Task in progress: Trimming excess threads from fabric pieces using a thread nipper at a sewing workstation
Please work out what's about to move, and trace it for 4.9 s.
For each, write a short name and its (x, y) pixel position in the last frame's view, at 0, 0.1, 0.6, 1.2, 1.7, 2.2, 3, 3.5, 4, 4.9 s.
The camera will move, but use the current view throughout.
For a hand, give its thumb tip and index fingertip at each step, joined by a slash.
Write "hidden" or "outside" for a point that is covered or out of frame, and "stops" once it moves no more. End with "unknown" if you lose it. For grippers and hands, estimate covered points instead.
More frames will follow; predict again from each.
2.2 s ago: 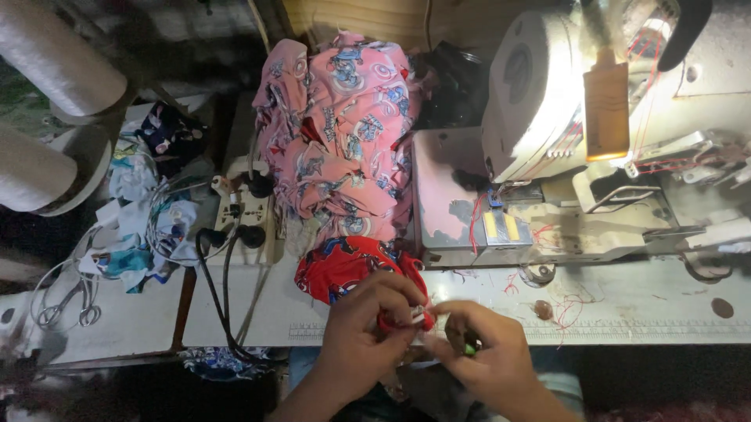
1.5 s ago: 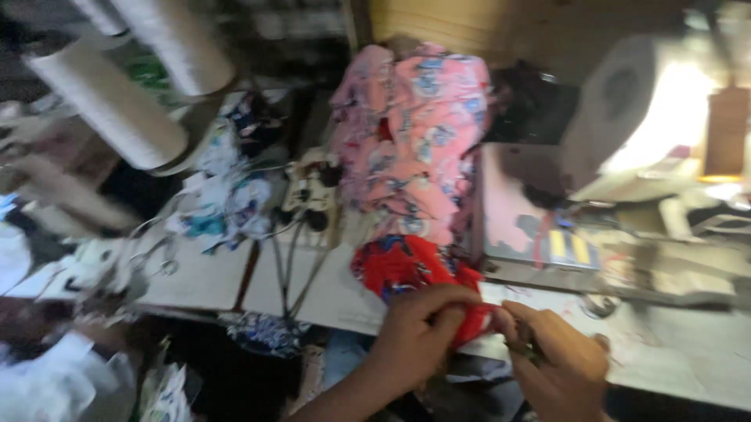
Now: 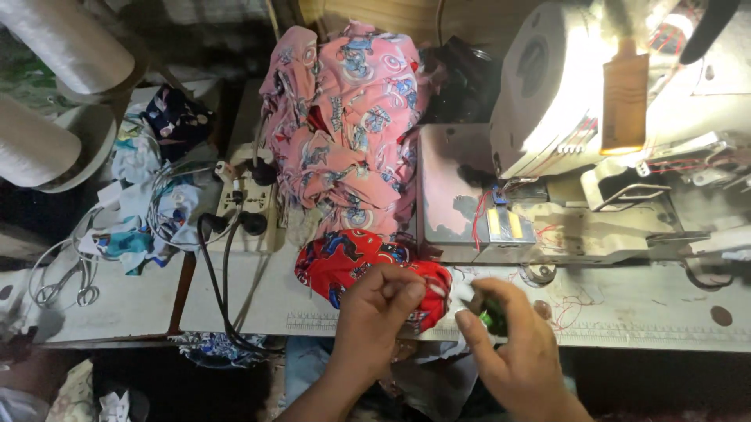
red superhero-print garment: (361, 270) (359, 268) (361, 271) (382, 289) outside outside (398, 378) (368, 294) (420, 253) (433, 252)
green thread nipper: (488, 312) (480, 315) (475, 311) (602, 299) (634, 303) stops
left hand: (419, 287)/(418, 284) (418, 289)/(417, 286) (422, 309)/(425, 306) (309, 254)/(307, 258) outside/(403, 391) outside/(410, 401) (382, 374)/(364, 353) (382, 175)/(357, 171) (455, 155)/(443, 152) (495, 153)/(504, 141)
right hand: (466, 317)/(475, 288) (454, 319)/(469, 294) (452, 310)/(453, 294) (580, 297)/(593, 282) outside/(431, 370) outside/(445, 420) (456, 397)/(462, 380) (435, 317)/(435, 306) (482, 287)/(480, 274) (506, 294)/(496, 294)

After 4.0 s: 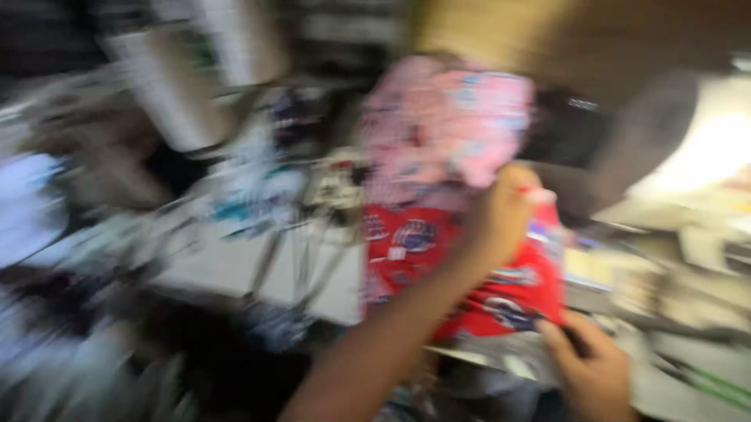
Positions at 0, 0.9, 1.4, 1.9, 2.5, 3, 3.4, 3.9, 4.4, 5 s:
red superhero-print garment: (487, 281) (501, 283) (495, 282) (492, 282) (492, 277) (507, 303) (479, 316) (486, 279) (487, 298) (478, 274)
left hand: (544, 196)/(532, 191) (585, 201)/(597, 193) (571, 207)/(581, 193) (559, 202)/(579, 181) (561, 177)/(572, 151) (459, 323)/(456, 254) (393, 327)/(409, 281) (434, 259)/(441, 230) unknown
right hand: (545, 330)/(544, 316) (571, 342)/(559, 340) (564, 336)/(554, 332) (562, 340)/(557, 328) (571, 309)/(563, 301) (590, 338)/(570, 347) (545, 380)/(543, 371) (563, 317)/(559, 317) (573, 322)/(567, 321) (563, 316)/(558, 307)

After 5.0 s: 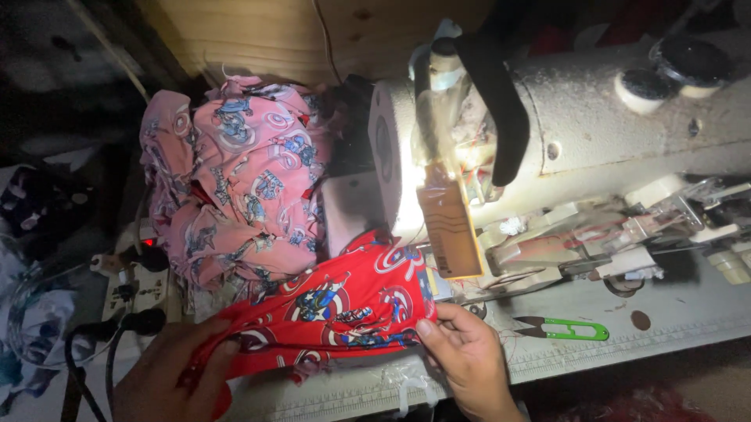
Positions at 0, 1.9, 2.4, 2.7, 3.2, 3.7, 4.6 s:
red superhero-print garment: (334, 314) (354, 355) (363, 348) (365, 351) (344, 353) stops
right hand: (422, 330)/(418, 318) (435, 380)/(427, 363) (404, 355)/(409, 327) (425, 344)/(430, 316) (440, 354)/(417, 347) (434, 411)/(429, 394) (430, 350)/(424, 344)

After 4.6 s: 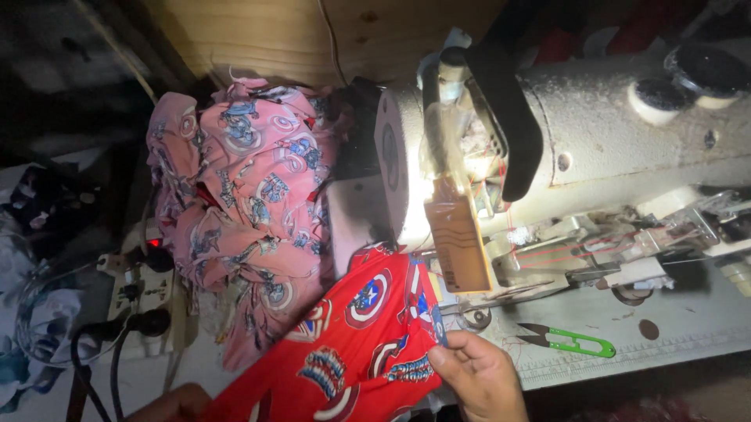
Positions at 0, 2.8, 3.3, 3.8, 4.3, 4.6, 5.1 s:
red superhero-print garment: (352, 352) (356, 264) (350, 280) (351, 276) (315, 308) (269, 355) (270, 355)
green thread nipper: (568, 340) (568, 340) (568, 340) (559, 322) (551, 318) (482, 332) (436, 366)
left hand: (200, 415)/(215, 407) (243, 299)/(246, 301) (226, 307)/(229, 300) (372, 218)/(370, 219) (320, 284)/(313, 282) (376, 287)/(355, 298) (360, 293)/(351, 312)
right hand: (434, 351)/(428, 345) outside outside (551, 308)/(546, 301) (558, 335)/(558, 316) (481, 327)/(475, 289) (397, 296)/(400, 285)

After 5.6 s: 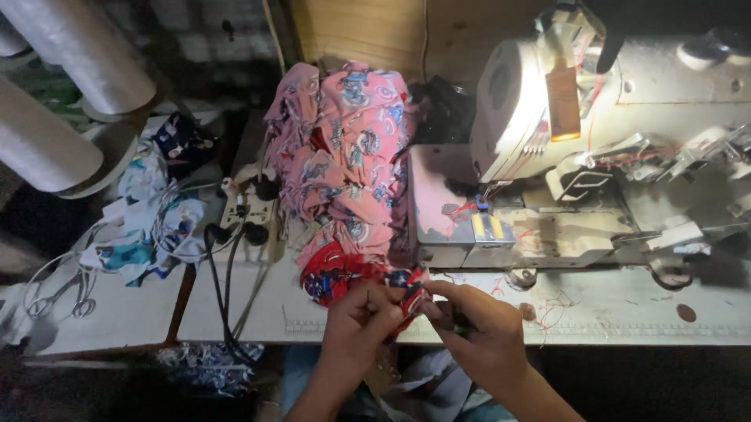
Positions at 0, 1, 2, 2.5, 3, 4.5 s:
red superhero-print garment: (352, 279) (364, 316) (371, 322) (367, 329) (367, 325) hidden
green thread nipper: (444, 307) hidden (481, 372) (481, 376) (505, 368) (638, 288)
left hand: (397, 308)/(381, 324) (405, 359)/(388, 371) (425, 371)/(418, 380) (455, 385)/(460, 354) (434, 334)/(437, 333) (396, 218)/(405, 218)
right hand: (431, 306)/(432, 284) (463, 346)/(454, 346) (469, 372)/(472, 354) (457, 376)/(461, 387) (481, 367)/(504, 325) (592, 359)/(597, 347)

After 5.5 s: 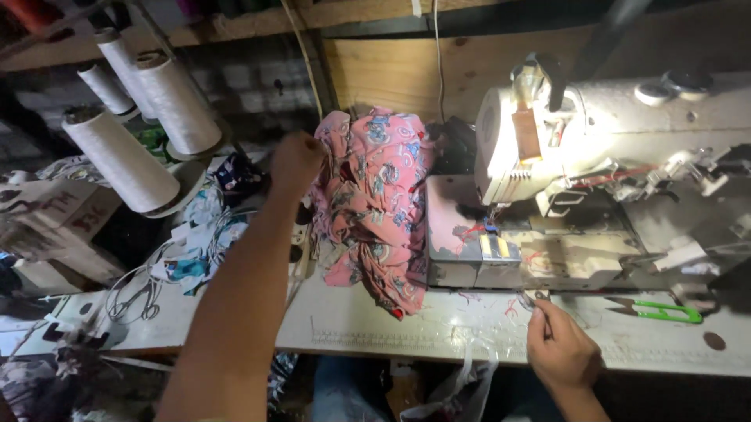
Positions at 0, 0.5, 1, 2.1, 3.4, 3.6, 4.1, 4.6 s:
green thread nipper: (657, 311) (657, 311) (657, 311) (657, 311) (503, 384) (503, 377) (505, 374) (635, 303)
pink superhero-print garment: (332, 147) (299, 117) (314, 243) (407, 358) (370, 290) stops
left hand: (320, 144)/(317, 161) (244, 20)/(250, 25) (277, 121)/(294, 148) (340, 290)/(355, 266) (485, 340)/(476, 330) (482, 340)/(476, 332) (485, 341)/(469, 333) (487, 348)/(479, 341)
right hand: (543, 311)/(536, 301) (544, 312)/(538, 301) (501, 311)/(495, 294) unknown

